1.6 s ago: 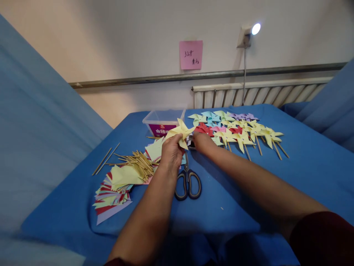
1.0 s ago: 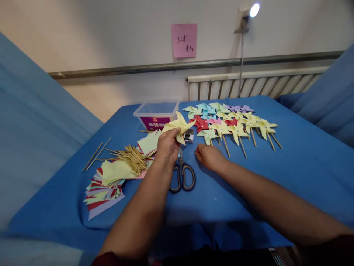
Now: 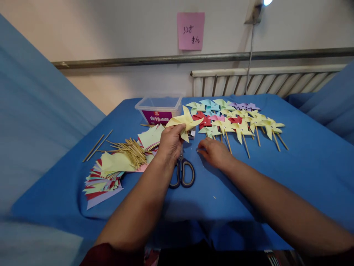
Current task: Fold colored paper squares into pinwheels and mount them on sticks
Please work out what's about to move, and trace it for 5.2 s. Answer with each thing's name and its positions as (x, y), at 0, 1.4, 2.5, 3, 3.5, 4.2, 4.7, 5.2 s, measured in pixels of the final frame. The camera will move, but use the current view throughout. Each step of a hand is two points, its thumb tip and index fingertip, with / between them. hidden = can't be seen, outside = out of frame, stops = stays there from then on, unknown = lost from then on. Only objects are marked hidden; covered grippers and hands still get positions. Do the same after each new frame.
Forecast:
yellow paper pinwheel: (186, 123) (187, 124) (189, 123) (190, 124) (192, 125) (201, 127) stops
small metal pin: (197, 151) hidden hidden hidden (202, 134) (203, 133) hidden hidden
left hand: (189, 125)/(187, 123) (191, 126)/(188, 123) (191, 126)/(190, 124) (192, 127)/(191, 127) (193, 128)/(192, 131) (204, 132)/(201, 136) stops
right hand: (200, 151)/(199, 149) (196, 148)/(194, 148) (197, 146)/(196, 148) (198, 145)/(197, 147) (205, 136)/(204, 136) (207, 134)/(205, 134) stops

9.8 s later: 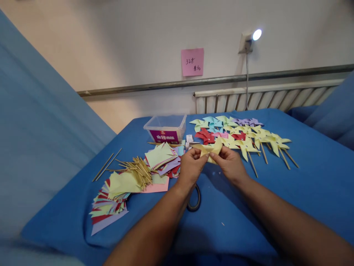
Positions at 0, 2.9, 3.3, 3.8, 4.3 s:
yellow paper pinwheel: (211, 149) hidden (190, 138) (196, 143) (201, 144)
wooden stick: hidden (204, 155) (197, 172) (206, 174) (208, 171)
right hand: (209, 153)/(210, 150) (198, 167)/(202, 163) (194, 182)/(195, 179) (201, 164)/(201, 166) (207, 158)/(205, 160)

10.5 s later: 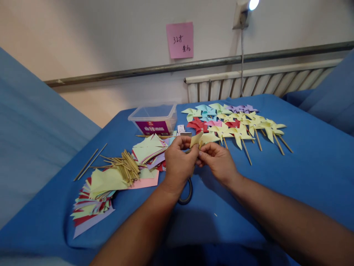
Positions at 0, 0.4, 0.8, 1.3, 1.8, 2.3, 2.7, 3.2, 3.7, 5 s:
yellow paper pinwheel: (201, 140) (200, 139) (200, 138) (202, 139) (198, 137) (194, 136) (194, 136) (197, 133) (202, 134) (195, 142)
wooden stick: hidden (196, 163) (198, 160) (197, 161) (197, 159) (198, 158) (199, 158) (199, 152) (197, 155) (196, 163)
left hand: (197, 145)/(194, 141) (202, 146)/(196, 141) (204, 147)/(197, 143) (203, 147)/(198, 144) (200, 144)/(194, 142) (198, 142)/(190, 139) (197, 143)/(190, 139) (201, 142)/(194, 136) (188, 135)/(184, 133) (196, 142)/(193, 142)
right hand: (195, 151)/(200, 155) (197, 149)/(202, 153) (198, 150)/(201, 153) (198, 151)/(200, 153) (196, 149)/(198, 152) (195, 150)/(198, 154) (196, 150)/(198, 154) (197, 146)/(199, 151) (198, 144)/(197, 145) (206, 139)/(201, 141)

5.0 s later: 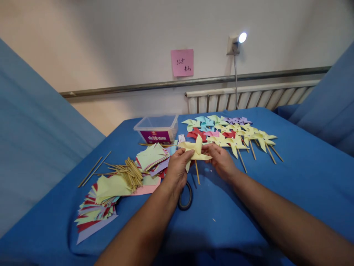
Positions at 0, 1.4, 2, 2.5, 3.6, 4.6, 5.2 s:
yellow paper pinwheel: (196, 151) (196, 151) (196, 150) (195, 146) (190, 142) (196, 147) (194, 147)
wooden stick: (197, 169) (196, 171) (198, 170) (198, 165) (195, 160) (198, 166) (198, 166)
left hand: (197, 150)/(194, 151) (197, 152)/(192, 152) (197, 152)/(193, 152) (192, 146)/(193, 145) (195, 147)/(189, 145) (197, 148)/(193, 147) (196, 148)/(193, 148)
right hand: (206, 148)/(202, 150) (199, 159)/(200, 149) (201, 158)/(198, 149) (202, 157)/(196, 150) (190, 166)/(197, 168) (200, 154)/(201, 149) (201, 153)/(204, 154)

